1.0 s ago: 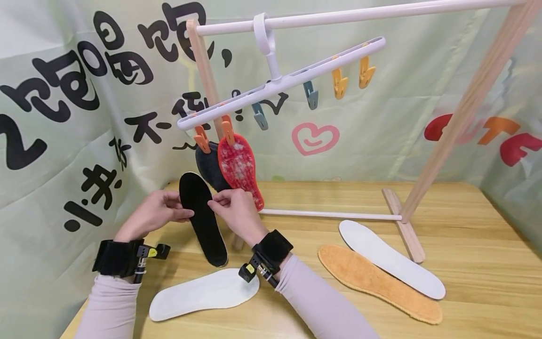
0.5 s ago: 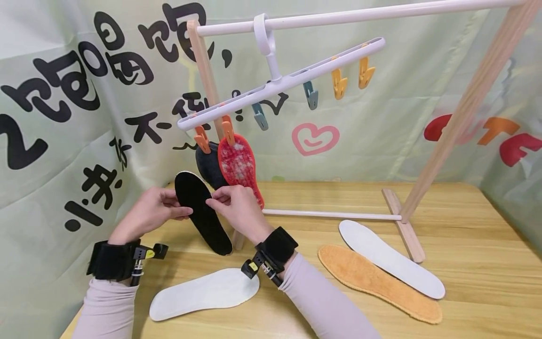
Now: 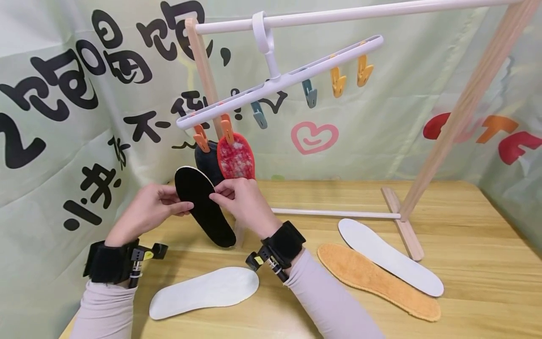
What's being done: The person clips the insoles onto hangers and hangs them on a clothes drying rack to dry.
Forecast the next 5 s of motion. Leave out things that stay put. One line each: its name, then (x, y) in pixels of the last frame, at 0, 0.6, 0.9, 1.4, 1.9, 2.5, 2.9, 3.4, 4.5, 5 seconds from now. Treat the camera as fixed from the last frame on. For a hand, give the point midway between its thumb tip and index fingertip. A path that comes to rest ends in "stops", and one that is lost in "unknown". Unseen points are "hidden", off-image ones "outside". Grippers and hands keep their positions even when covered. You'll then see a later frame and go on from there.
black insole: (204, 206) (212, 198) (217, 194) (226, 192) (236, 188) (246, 186) (256, 188) (264, 188) (269, 184) (268, 184)
left hand: (193, 209) (199, 201) (207, 195) (215, 193) (226, 189) (237, 185) (247, 185) (256, 185) (261, 180) (260, 180)
right hand: (214, 196) (224, 190) (230, 186) (240, 184) (251, 179) (261, 179) (272, 180) (282, 180) (274, 131) (260, 111)

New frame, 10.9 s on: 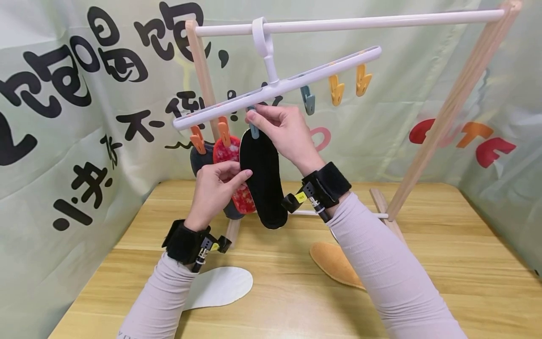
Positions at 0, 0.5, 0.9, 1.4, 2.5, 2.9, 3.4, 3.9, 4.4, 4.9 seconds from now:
black insole: (263, 178) (261, 176) (259, 173) (262, 171) (261, 165) stops
left hand: (253, 172) (252, 171) (249, 171) (249, 173) (250, 188) (250, 197) (249, 210) (244, 222) (239, 233) (238, 243)
right hand: (253, 112) (253, 112) (255, 118) (265, 127) (281, 150) (279, 167) (274, 191) (267, 217) (257, 256) (256, 279)

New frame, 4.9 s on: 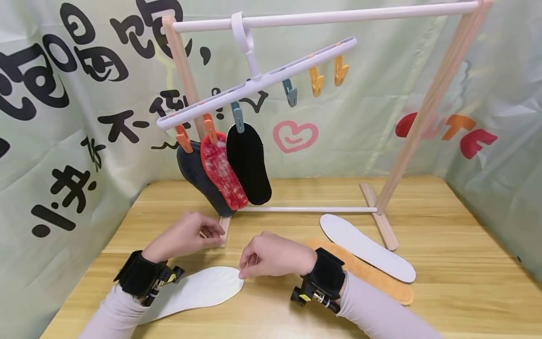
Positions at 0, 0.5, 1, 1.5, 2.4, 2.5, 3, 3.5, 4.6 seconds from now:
left hand: (227, 242) (223, 250) (220, 256) (220, 263) (217, 271) (218, 270) (219, 270) (218, 270) (213, 277)
right hand: (245, 277) (250, 292) stops

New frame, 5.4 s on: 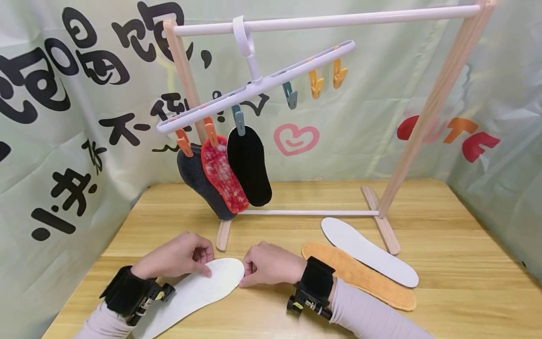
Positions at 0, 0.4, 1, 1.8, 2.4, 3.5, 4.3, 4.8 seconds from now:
white textured insole: (190, 295) (191, 291) (198, 286) (213, 274) (227, 262) (249, 221) (264, 203) (274, 192)
left hand: (213, 271) (213, 266) (217, 260) (220, 253) (226, 244) (240, 214) (255, 198) (264, 189)
right hand: (250, 286) (249, 279) (252, 270) (260, 251) (264, 234) (272, 215) (284, 195) (293, 185)

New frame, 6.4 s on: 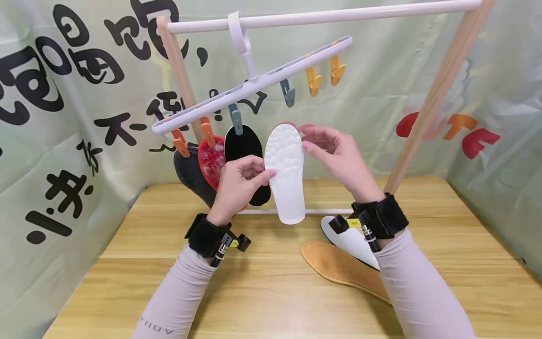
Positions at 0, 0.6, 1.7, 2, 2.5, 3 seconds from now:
right hand: (307, 138) (300, 92) (286, 93) (285, 94) stops

